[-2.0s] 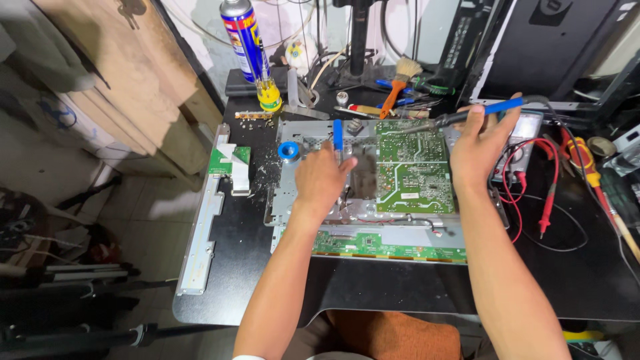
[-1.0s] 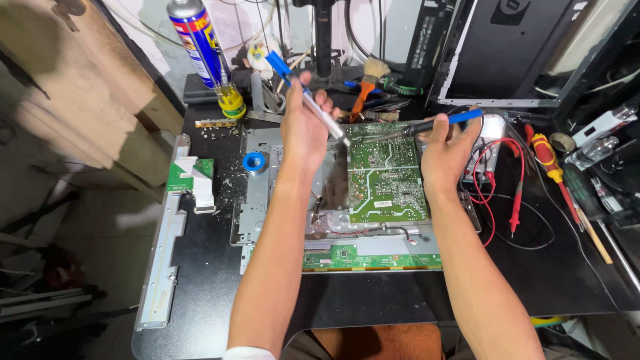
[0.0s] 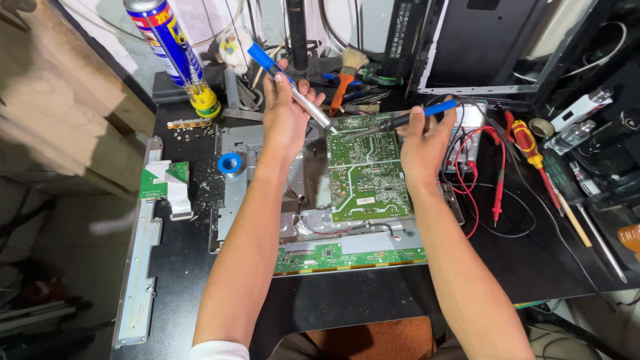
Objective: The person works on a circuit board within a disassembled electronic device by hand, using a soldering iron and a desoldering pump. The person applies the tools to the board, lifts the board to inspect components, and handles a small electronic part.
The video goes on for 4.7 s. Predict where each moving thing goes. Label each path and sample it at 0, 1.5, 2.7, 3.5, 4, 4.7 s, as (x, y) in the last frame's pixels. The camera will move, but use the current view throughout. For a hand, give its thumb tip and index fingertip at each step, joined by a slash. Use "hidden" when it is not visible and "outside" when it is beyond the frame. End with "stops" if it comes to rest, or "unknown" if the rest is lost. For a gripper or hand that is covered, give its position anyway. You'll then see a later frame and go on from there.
blue and silver desoldering pump: (293, 90) (300, 93) (294, 88) (262, 93) (275, 89) (278, 91)
blue-handled soldering iron: (402, 120) (400, 120) (419, 112) (410, 116) (401, 121) (402, 120)
left hand: (279, 75)/(287, 63) (288, 74)/(301, 68) (280, 69)/(296, 62) (199, 67)/(259, 91) (230, 65)/(274, 83) (235, 65)/(276, 85)
right hand: (417, 110)/(447, 96) (414, 109)/(444, 96) (442, 105)/(478, 97) (427, 105)/(459, 93) (418, 110)/(445, 96) (420, 109)/(446, 97)

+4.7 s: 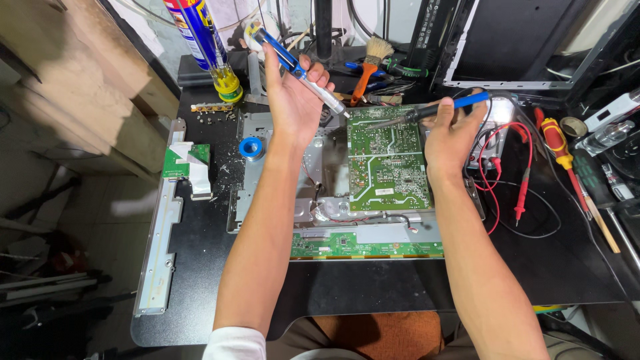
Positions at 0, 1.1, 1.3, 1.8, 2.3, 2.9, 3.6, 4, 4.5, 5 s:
blue and silver desoldering pump: (303, 77) (316, 79) (317, 78) (319, 80) (322, 81) (323, 82) (306, 77) (269, 79) (248, 79) (315, 74)
blue-handled soldering iron: (427, 112) (425, 110) (424, 111) (424, 111) (424, 110) (424, 110) (452, 104) (450, 106) (453, 103) (425, 113)
left hand: (262, 49)/(301, 70) (302, 59)/(319, 62) (303, 59)/(320, 61) (308, 61)/(320, 61) (314, 63)/(324, 61) (316, 64)/(326, 64) (267, 52)/(308, 64) (204, 48)/(265, 75) (233, 58)/(246, 72) (306, 54)/(313, 50)
right hand: (447, 101)/(476, 89) (443, 99)/(472, 89) (441, 100)/(469, 88) (442, 100)/(470, 89) (441, 99)/(471, 88) (442, 99)/(470, 87) (475, 100)/(515, 92) (474, 101)/(513, 94) (474, 102)/(508, 92) (446, 102)/(474, 92)

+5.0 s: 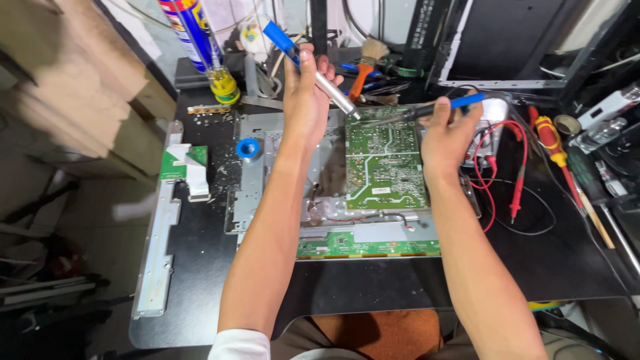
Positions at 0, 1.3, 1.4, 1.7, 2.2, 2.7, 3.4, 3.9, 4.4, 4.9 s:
blue and silver desoldering pump: (314, 73) (320, 83) (320, 83) (321, 83) (323, 84) (324, 85) (336, 77) (304, 82) (236, 88) (173, 111)
blue-handled soldering iron: (423, 112) (425, 110) (425, 111) (424, 111) (425, 111) (425, 111) (454, 97) (455, 103) (449, 100) (452, 95)
left hand: (304, 53)/(311, 49) (310, 64)/(318, 64) (310, 63)/(318, 64) (313, 64)/(321, 65) (316, 66)/(324, 66) (317, 66)/(324, 67) (339, 66)/(344, 69) (253, 61)/(304, 77) (182, 61)/(236, 85) (164, 96)/(177, 102)
right hand: (443, 101)/(471, 90) (441, 100)/(472, 88) (441, 100)/(472, 88) (441, 100)/(470, 88) (441, 100)/(470, 89) (442, 100)/(471, 88) (475, 94)/(515, 87) (476, 99)/(515, 92) (470, 100)/(506, 90) (470, 98)/(500, 86)

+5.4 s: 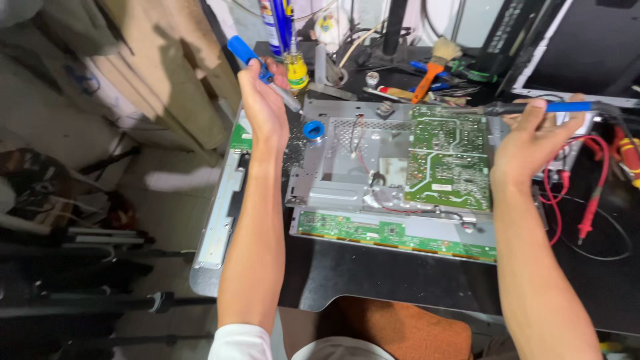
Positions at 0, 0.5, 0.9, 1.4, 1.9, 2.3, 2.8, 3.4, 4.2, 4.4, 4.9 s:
blue and silver desoldering pump: (267, 78) (259, 84) (313, 70) (385, 71) (376, 77) (377, 79) (378, 80) (378, 80) (378, 79) (377, 80) (377, 84)
blue-handled soldering iron: (516, 108) (519, 107) (503, 114) (493, 118) (496, 116) (494, 117) (495, 116) (496, 115) (489, 108) stops
left hand: (251, 62)/(264, 67) (247, 69)/(255, 76) (304, 51)/(311, 49) (379, 49)/(386, 54) (368, 53)/(371, 60) (369, 57)/(372, 62) (372, 58)/(375, 62) (372, 59)/(375, 63) (372, 63)/(379, 56) (370, 63)/(377, 59) (370, 65)/(374, 63)
right hand: (537, 107)/(577, 98) (540, 112)/(581, 101) (528, 107)/(564, 100) (517, 109)/(548, 99) (517, 106)/(551, 98) (517, 107)/(551, 98) (515, 106)/(551, 98) (518, 106)/(549, 98) (512, 94)/(547, 86) (511, 93)/(549, 84) (509, 91)/(547, 79)

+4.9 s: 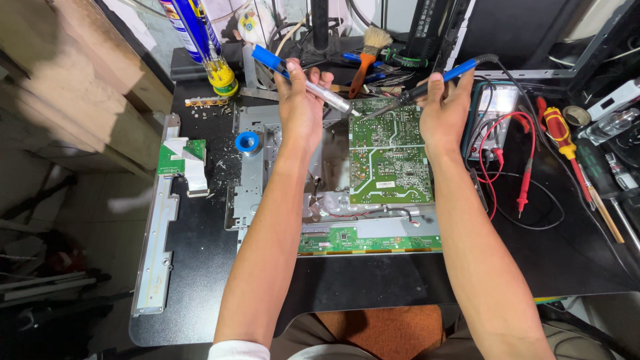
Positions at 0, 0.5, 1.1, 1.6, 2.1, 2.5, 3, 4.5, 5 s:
blue and silver desoldering pump: (304, 82) (304, 83) (308, 82) (312, 82) (313, 82) (314, 81) (323, 76) (164, 119) (237, 91)
blue-handled soldering iron: (419, 91) (419, 92) (418, 92) (418, 92) (418, 92) (418, 92) (452, 86) (452, 82) (439, 95)
left hand: (292, 64)/(297, 60) (291, 63)/(297, 60) (298, 65)/(299, 58) (305, 65)/(309, 62) (307, 66)/(310, 63) (310, 66)/(312, 63) (323, 59)/(335, 61) (146, 105)/(167, 113) (228, 70)/(231, 74)
right hand: (435, 75)/(470, 59) (435, 76)/(470, 59) (435, 75)/(470, 59) (435, 76)/(469, 59) (435, 75)/(470, 61) (434, 76)/(469, 62) (475, 79)/(515, 74) (482, 77)/(470, 80) (459, 85)/(490, 78)

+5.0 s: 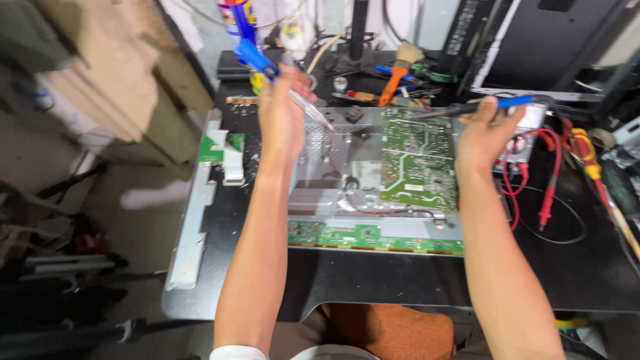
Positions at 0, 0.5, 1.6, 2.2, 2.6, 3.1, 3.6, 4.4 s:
blue and silver desoldering pump: (286, 88) (344, 82) (351, 85) (347, 83) (346, 84) (347, 85) (348, 84) (355, 84)
blue-handled soldering iron: (468, 108) (458, 111) (454, 112) stops
left hand: (281, 68)/(283, 72) (335, 61)/(342, 59) (340, 63)/(349, 63) (335, 62)/(344, 62) (336, 63)/(344, 62) (338, 63)/(346, 64) (340, 65)/(348, 65) (351, 66)/(356, 66)
right hand: (489, 100)/(519, 95) (475, 100)/(502, 92) (474, 98)/(502, 90) (472, 99)/(503, 92) (472, 99)/(498, 91) (470, 99)/(490, 92) stops

